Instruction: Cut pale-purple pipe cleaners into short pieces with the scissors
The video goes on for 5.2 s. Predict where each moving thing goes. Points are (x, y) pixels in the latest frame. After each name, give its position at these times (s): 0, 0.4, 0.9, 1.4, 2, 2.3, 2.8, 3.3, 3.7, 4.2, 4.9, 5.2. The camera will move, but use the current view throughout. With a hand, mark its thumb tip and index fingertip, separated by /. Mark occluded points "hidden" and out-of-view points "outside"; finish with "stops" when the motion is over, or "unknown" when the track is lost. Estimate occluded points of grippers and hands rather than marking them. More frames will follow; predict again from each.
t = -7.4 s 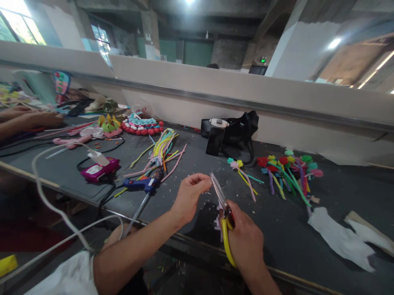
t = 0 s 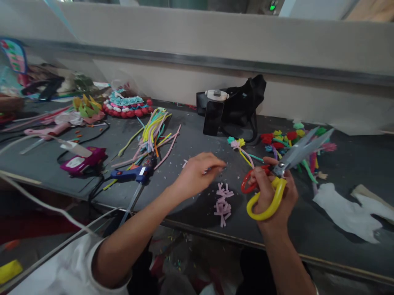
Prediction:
scissors with yellow and red handles: (279, 172) (269, 174) (254, 173) (242, 177) (225, 187) (225, 189) (223, 189) (223, 191) (235, 185) (242, 178) (244, 181) (229, 189)
short pale-purple pipe cleaner piece: hidden hidden (218, 171) (217, 166) (209, 156) (208, 154) (207, 153) (208, 153) (220, 172) (224, 184) (224, 182) (208, 156)
left hand: (220, 168)/(227, 168) (219, 187)/(216, 188) (213, 174)/(215, 176) (214, 170)/(217, 163) (213, 163)/(211, 164) (210, 161)/(209, 162) (209, 159)/(209, 159) (209, 158)/(209, 160) (216, 176)/(219, 177) (219, 185)/(221, 186) (223, 184)/(223, 184) (210, 164)/(209, 164)
right hand: (259, 169)/(265, 160) (249, 170)/(254, 163) (239, 172)/(242, 165) (232, 174)/(234, 167) (226, 187)/(225, 175) (223, 187)/(224, 176) (221, 188)/(222, 179) (224, 189)/(222, 182) (224, 183)/(226, 177) (228, 176)/(232, 167) (232, 178)/(235, 166) (227, 188)/(228, 176)

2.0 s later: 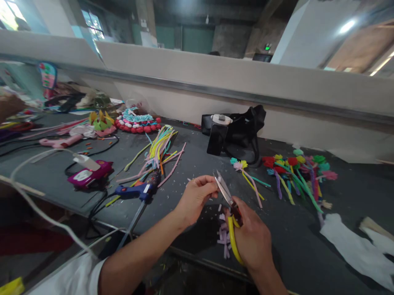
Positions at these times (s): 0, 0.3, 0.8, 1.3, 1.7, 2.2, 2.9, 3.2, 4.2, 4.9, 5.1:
scissors with yellow and red handles: (231, 211) (230, 213) (228, 213) (228, 215) (241, 210) (248, 204) (251, 207) (234, 214) (230, 218) (230, 218) (235, 217)
short pale-purple pipe cleaner piece: (216, 179) (216, 176) (215, 176) (215, 176) (226, 195) (230, 208) (230, 206) (216, 179) (217, 180) (215, 180) (214, 179)
left hand: (220, 187)/(218, 187) (217, 184)/(216, 185) (217, 182)/(216, 182) (217, 181)/(216, 183) (222, 199)/(224, 200) (225, 209)/(226, 210) (230, 209)/(229, 209) (217, 187)/(217, 187) (219, 186)/(217, 189) (217, 185)/(216, 187) (213, 184)/(213, 187)
right hand: (231, 211)/(231, 198) (229, 211)/(230, 199) (226, 212)/(227, 202) (229, 214)/(227, 205) (230, 207)/(231, 201) (235, 201)/(238, 191) (239, 203)/(242, 191) (233, 212)/(234, 200) (234, 221)/(227, 206) (233, 221)/(226, 207) (235, 218)/(231, 207)

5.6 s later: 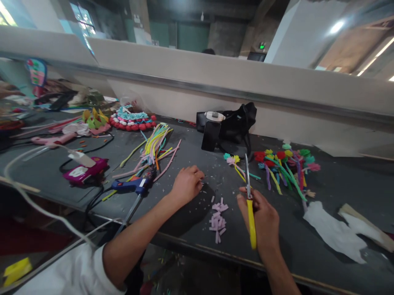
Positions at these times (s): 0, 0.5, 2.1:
left hand: (201, 183)/(204, 182) (212, 201)/(211, 201) (219, 140)/(201, 133)

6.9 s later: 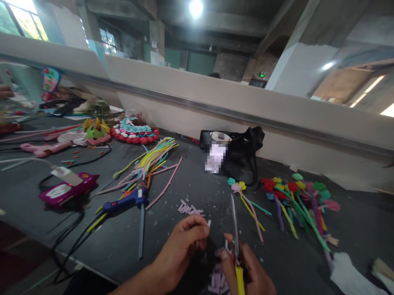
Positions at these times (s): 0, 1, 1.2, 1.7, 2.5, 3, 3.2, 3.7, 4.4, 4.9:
scissors with yellow and red handles: (238, 258) (240, 252) (234, 251) (223, 265) (229, 273) (230, 276) (230, 275) (240, 263) (244, 256) (243, 260)
short pale-purple pipe cleaner piece: (209, 224) (220, 250) (209, 222) (205, 219) (209, 223) (209, 223) (209, 223) (220, 257) (221, 256) (221, 250)
left hand: (210, 231)/(207, 229) (221, 259)/(218, 255) (210, 233)/(208, 230) (207, 227)/(206, 223) (212, 233)/(209, 230) (211, 232)/(209, 230) (211, 231)/(209, 231) (220, 260)/(219, 266) (223, 259)/(220, 259) (216, 257)/(217, 256)
right hand: (225, 248)/(227, 237) (225, 241)/(232, 224) (224, 245)/(231, 227) (224, 265)/(223, 246) (232, 277)/(228, 255) (233, 280)/(227, 258) (232, 277)/(226, 258) (226, 257)/(230, 240) (228, 251)/(232, 231) (227, 252)/(231, 234)

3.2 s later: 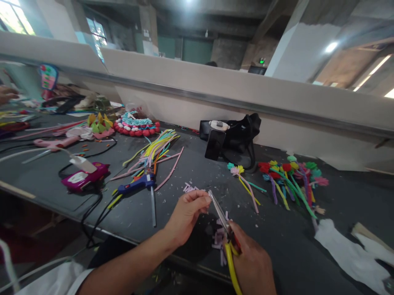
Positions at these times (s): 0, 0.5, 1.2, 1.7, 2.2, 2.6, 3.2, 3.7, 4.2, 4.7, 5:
scissors with yellow and red handles: (228, 235) (237, 224) (239, 218) (239, 220) (223, 232) (222, 233) (223, 234) (224, 234) (237, 223) (239, 217) (242, 218)
short pale-purple pipe cleaner piece: (210, 194) (220, 221) (221, 220) (220, 214) (205, 191) (205, 192) (205, 191) (205, 191) (215, 204) (219, 221) (220, 222)
left hand: (211, 200)/(210, 200) (219, 223)/(219, 227) (222, 221)/(219, 222) (216, 219)/(217, 219) (207, 197)/(206, 198) (208, 197)/(207, 199) (208, 197)/(206, 199) (208, 196)/(206, 198) (214, 210)/(213, 212) (219, 221)/(219, 224) (223, 224)/(220, 225)
right hand: (230, 236)/(226, 224) (224, 220)/(228, 208) (226, 215)/(229, 201) (226, 215)/(228, 203) (219, 232)/(221, 218) (222, 235)/(221, 221) (221, 237)/(221, 223) (222, 236)/(221, 222) (224, 219)/(226, 210) (225, 214)/(228, 203) (226, 215)/(229, 204)

